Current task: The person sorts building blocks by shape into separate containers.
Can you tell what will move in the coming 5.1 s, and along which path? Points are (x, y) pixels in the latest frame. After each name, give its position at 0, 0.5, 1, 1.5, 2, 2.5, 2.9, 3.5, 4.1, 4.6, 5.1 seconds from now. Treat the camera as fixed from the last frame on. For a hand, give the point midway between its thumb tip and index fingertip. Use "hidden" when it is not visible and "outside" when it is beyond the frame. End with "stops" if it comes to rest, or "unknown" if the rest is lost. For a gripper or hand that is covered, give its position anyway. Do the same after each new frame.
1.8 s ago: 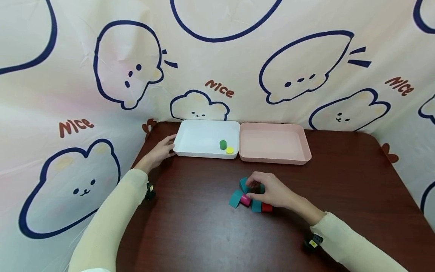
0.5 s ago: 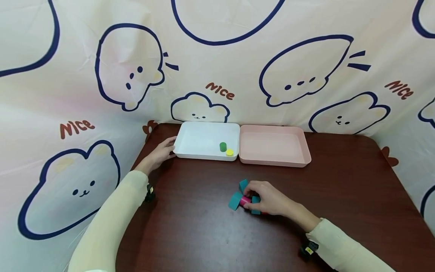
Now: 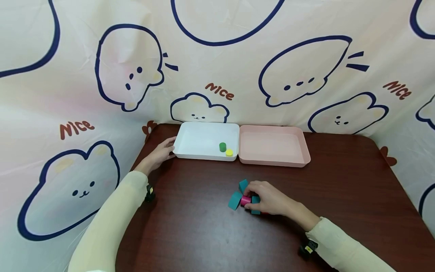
magenta cylinder block: (246, 201) (246, 200) (246, 195) (245, 188) (243, 184) (240, 179) (239, 177) (237, 175) (237, 171) (237, 164) (237, 158)
right hand: (240, 203) (240, 202) (240, 195) (238, 189) (235, 184) (234, 181) (233, 179) (233, 177) (233, 173) (233, 165) (232, 160)

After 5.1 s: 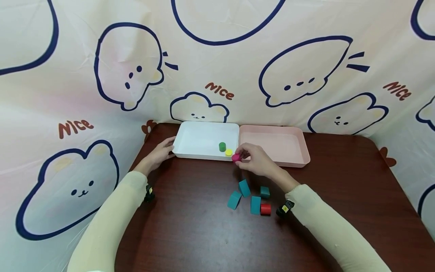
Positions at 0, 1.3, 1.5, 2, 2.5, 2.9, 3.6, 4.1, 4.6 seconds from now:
magenta cylinder block: (237, 158) (235, 146) (235, 146) (235, 146) (235, 145) (235, 144) (235, 144) (234, 144) (232, 148)
right hand: (231, 160) (231, 147) stops

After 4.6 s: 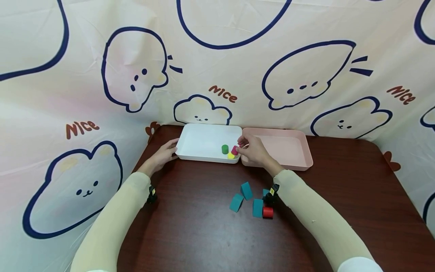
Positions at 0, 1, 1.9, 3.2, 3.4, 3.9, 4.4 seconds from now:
right hand: (233, 146) (237, 153) (246, 164) (260, 190) (260, 196) (260, 207) (260, 211)

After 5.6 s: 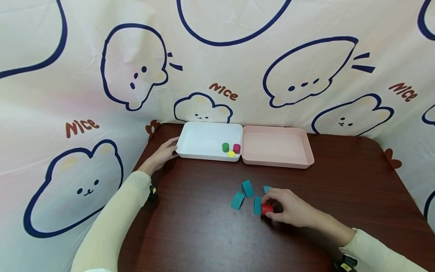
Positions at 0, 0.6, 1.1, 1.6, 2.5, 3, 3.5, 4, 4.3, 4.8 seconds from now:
red cylinder block: (267, 210) (258, 188) (253, 168) (244, 156) (232, 138) (225, 141) (225, 148) (226, 150) (226, 150) (209, 151)
right hand: (260, 210) (250, 188) (244, 169) (236, 155) (225, 137) (219, 140) (218, 147) stops

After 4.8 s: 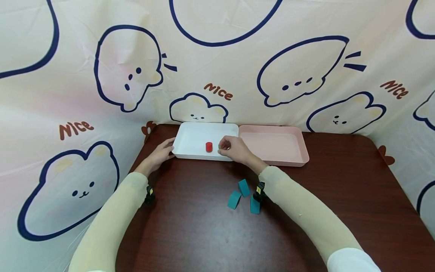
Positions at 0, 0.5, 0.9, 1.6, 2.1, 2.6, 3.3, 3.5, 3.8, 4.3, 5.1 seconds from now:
left hand: (170, 141) (170, 141) (170, 141) (170, 139) (179, 132) (212, 139) (239, 164) (240, 172) (240, 179) (241, 183) (240, 185)
right hand: (215, 150) (218, 152) (225, 154) (243, 159) (262, 158) (270, 157) (289, 151) (294, 148) (299, 145) (304, 141) (301, 143)

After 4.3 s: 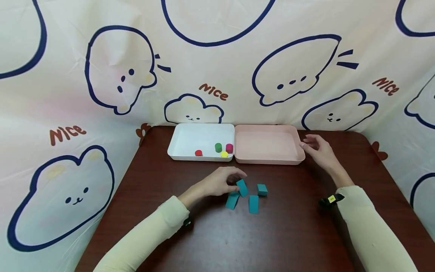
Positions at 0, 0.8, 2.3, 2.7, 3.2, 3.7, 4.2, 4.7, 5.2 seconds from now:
teal triangular block: (242, 187) (242, 188) (249, 162) (251, 152) (254, 150) (253, 152) (252, 155) stops
left hand: (238, 183) (238, 185) (244, 160) (246, 149) (248, 148) (248, 150) (248, 151) (249, 150) (252, 151)

